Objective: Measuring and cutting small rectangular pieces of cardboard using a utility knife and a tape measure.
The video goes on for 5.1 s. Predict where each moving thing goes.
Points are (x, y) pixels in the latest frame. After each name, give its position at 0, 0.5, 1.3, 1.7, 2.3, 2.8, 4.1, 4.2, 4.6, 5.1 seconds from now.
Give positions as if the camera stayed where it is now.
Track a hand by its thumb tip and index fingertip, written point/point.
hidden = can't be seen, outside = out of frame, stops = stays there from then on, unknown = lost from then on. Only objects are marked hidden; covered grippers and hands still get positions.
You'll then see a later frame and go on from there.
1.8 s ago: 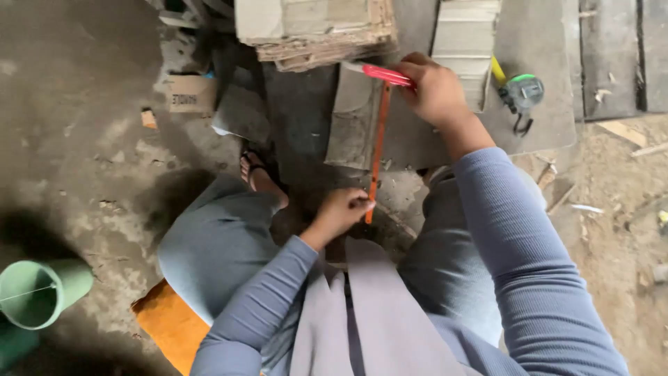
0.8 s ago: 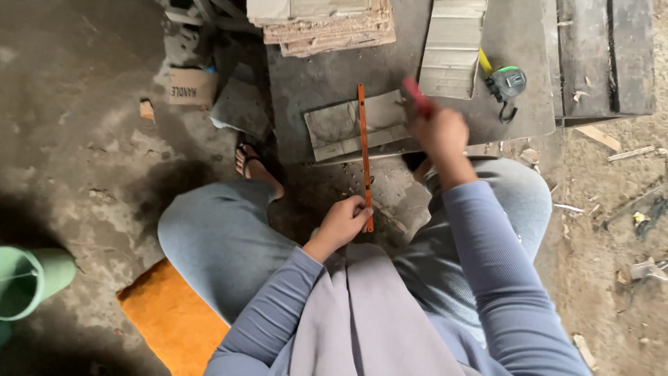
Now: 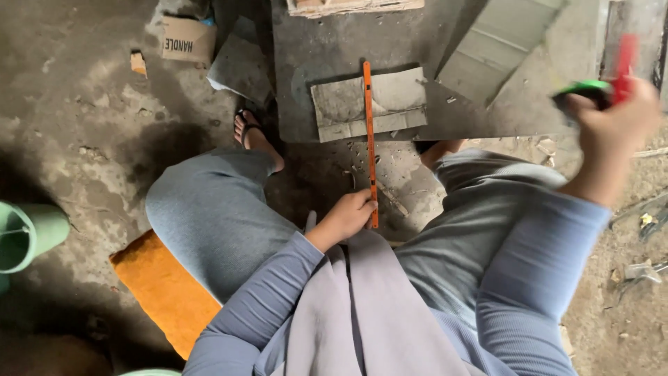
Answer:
red utility knife: (624, 69) (556, 77) (437, 89) (554, 47) (385, 155) (389, 154) (387, 103) (382, 103) (375, 100) (373, 101)
green and grey tape measure: (584, 98) (515, 74) (438, 98) (521, 71) (545, 70) stops
left hand: (375, 202)/(373, 213) (381, 204)/(373, 213) (378, 201)/(378, 212) (380, 202)/(380, 213) (389, 205)/(391, 213) (337, 154)/(332, 95) (375, 143)/(369, 84) (375, 140)/(369, 84) (364, 122)/(369, 87) (368, 120)/(366, 82)
right hand: (569, 101)/(603, 89) (501, 87)/(529, 72) (451, 100)/(439, 86) (502, 81)/(531, 58) (385, 174)/(389, 168) (387, 171)/(393, 185) (390, 135)/(399, 103) (386, 136)/(392, 104) (380, 145)/(381, 105) (378, 144)/(379, 109)

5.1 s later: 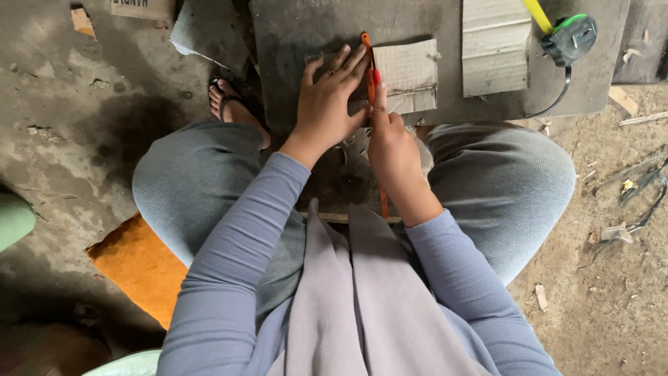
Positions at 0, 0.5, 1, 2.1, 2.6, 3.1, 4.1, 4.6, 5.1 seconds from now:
red utility knife: (376, 79) (378, 84) (380, 89) (381, 136) (442, 134) (441, 23) (512, 13) (391, 40) (364, 64)
orange hacksaw blade: (375, 125) (375, 125) (375, 125) (375, 125) (375, 125) (375, 125) (375, 129) (306, 151) (316, 135)
stained cardboard piece: (378, 78) (378, 78) (378, 78) (378, 78) (378, 78) (378, 78) (378, 78) (378, 78) (329, 92)
small square cardboard piece: hidden hidden hidden hidden hidden hidden (445, 58) (356, 85) (340, 87)
left hand: (370, 102)/(368, 55) (367, 98)/(368, 57) (366, 103)/(368, 60) (371, 102)/(371, 62) (379, 110)/(369, 65) (378, 113)/(368, 62) (370, 148)/(402, 117) (306, 144)/(324, 128) (311, 135)/(320, 126)
right hand: (381, 129)/(383, 89) (384, 136)/(384, 94) (387, 141)/(387, 93) (386, 180)/(391, 145) (433, 165)/(462, 123) (424, 68)/(439, 55) (481, 46)/(490, 53) (384, 73)/(393, 64) (358, 99)/(375, 73)

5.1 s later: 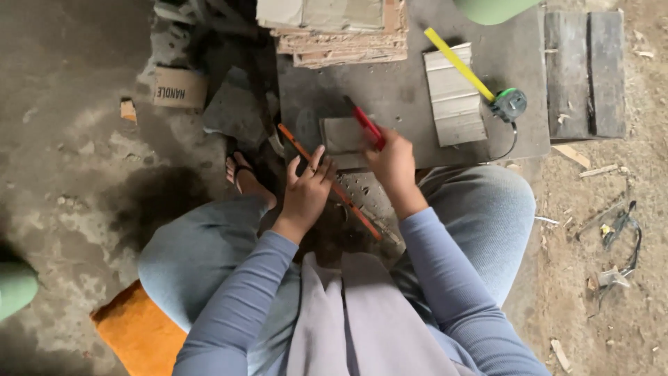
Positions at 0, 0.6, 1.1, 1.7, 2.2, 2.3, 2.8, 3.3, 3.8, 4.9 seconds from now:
red utility knife: (366, 123) (521, 48) outside (458, 113) (469, 114) (462, 113) (428, 127) (427, 103) (523, 76) (449, 127)
orange hacksaw blade: (329, 181) (354, 171) (409, 155) (400, 154) (380, 169) (378, 168) (368, 155) (398, 164) (392, 162) (389, 163)
green and grey tape measure: (509, 104) (509, 104) (509, 104) (509, 104) (509, 104) (509, 104) (509, 104) (509, 104) (508, 98) (453, 122)
stained cardboard piece: (340, 144) (468, 60) hidden hidden hidden hidden hidden hidden hidden hidden
small square cardboard piece: (349, 140) (474, 52) hidden hidden hidden hidden hidden hidden hidden hidden
pale creased cardboard strip: (454, 95) (454, 95) (454, 95) (467, 93) (467, 96) (460, 96) (412, 124) (394, 115) stops
left hand: (328, 177)/(335, 168) (350, 162)/(365, 152) (403, 138)/(428, 137) (405, 144)/(418, 140) (385, 159)/(395, 150) (384, 158)/(394, 149) (377, 153)/(392, 154) (403, 162)/(414, 160) (399, 160)/(408, 158) (389, 166)/(400, 162)
right hand: (363, 148)/(375, 129) (500, 74)/(508, 61) outside (439, 141)/(466, 135) (448, 143)/(477, 133) (443, 143)/(476, 131) (439, 150)/(444, 132) (419, 120)/(419, 120) (514, 94)/(521, 91) (472, 133)/(461, 111)

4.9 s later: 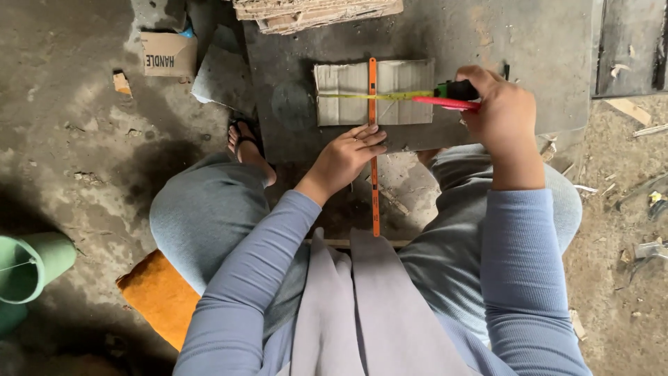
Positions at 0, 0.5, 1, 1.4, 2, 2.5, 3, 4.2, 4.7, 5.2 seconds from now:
red utility knife: (447, 102) (448, 104) (541, 51) (399, 94) (372, 86) (374, 82) (370, 84) (370, 78) (378, 97) (373, 108)
orange hacksaw blade: (375, 147) (375, 147) (373, 145) (350, 144) (331, 110) (300, 103) (296, 109) stops
green and grey tape measure: (457, 91) (458, 92) (523, 76) (529, 83) stops
pale creased cardboard strip: (374, 93) (374, 93) (374, 93) (369, 87) (361, 89) (361, 87) (362, 88) (373, 81) stops
left hand: (373, 152)/(385, 148) (373, 153)/(384, 149) (373, 153)/(383, 148) (359, 143)/(367, 140) (351, 146)/(354, 108) (316, 93)/(319, 79) (353, 106)/(355, 68) (362, 99)/(361, 64) (358, 99)/(363, 62) (353, 100)/(358, 62)
right hand: (476, 109)/(461, 82) (470, 103)/(460, 88) (532, 83)/(531, 73) (400, 118)/(409, 97) (383, 126)/(382, 86) (387, 128)/(381, 85) (380, 128)/(376, 86) (380, 126)/(372, 85) (393, 142)/(378, 101) (388, 156)/(372, 115)

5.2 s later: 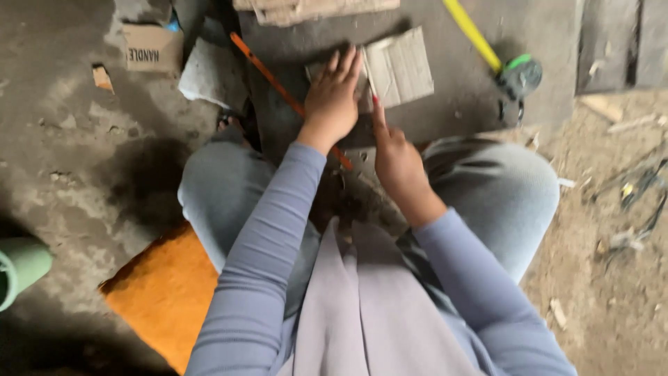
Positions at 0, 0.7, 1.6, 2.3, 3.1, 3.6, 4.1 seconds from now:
red utility knife: (375, 98) (374, 93) (384, 116) stops
right hand: (389, 147)/(375, 105) (387, 139)/(378, 98) (390, 155)/(387, 118) (391, 159)/(389, 120) stops

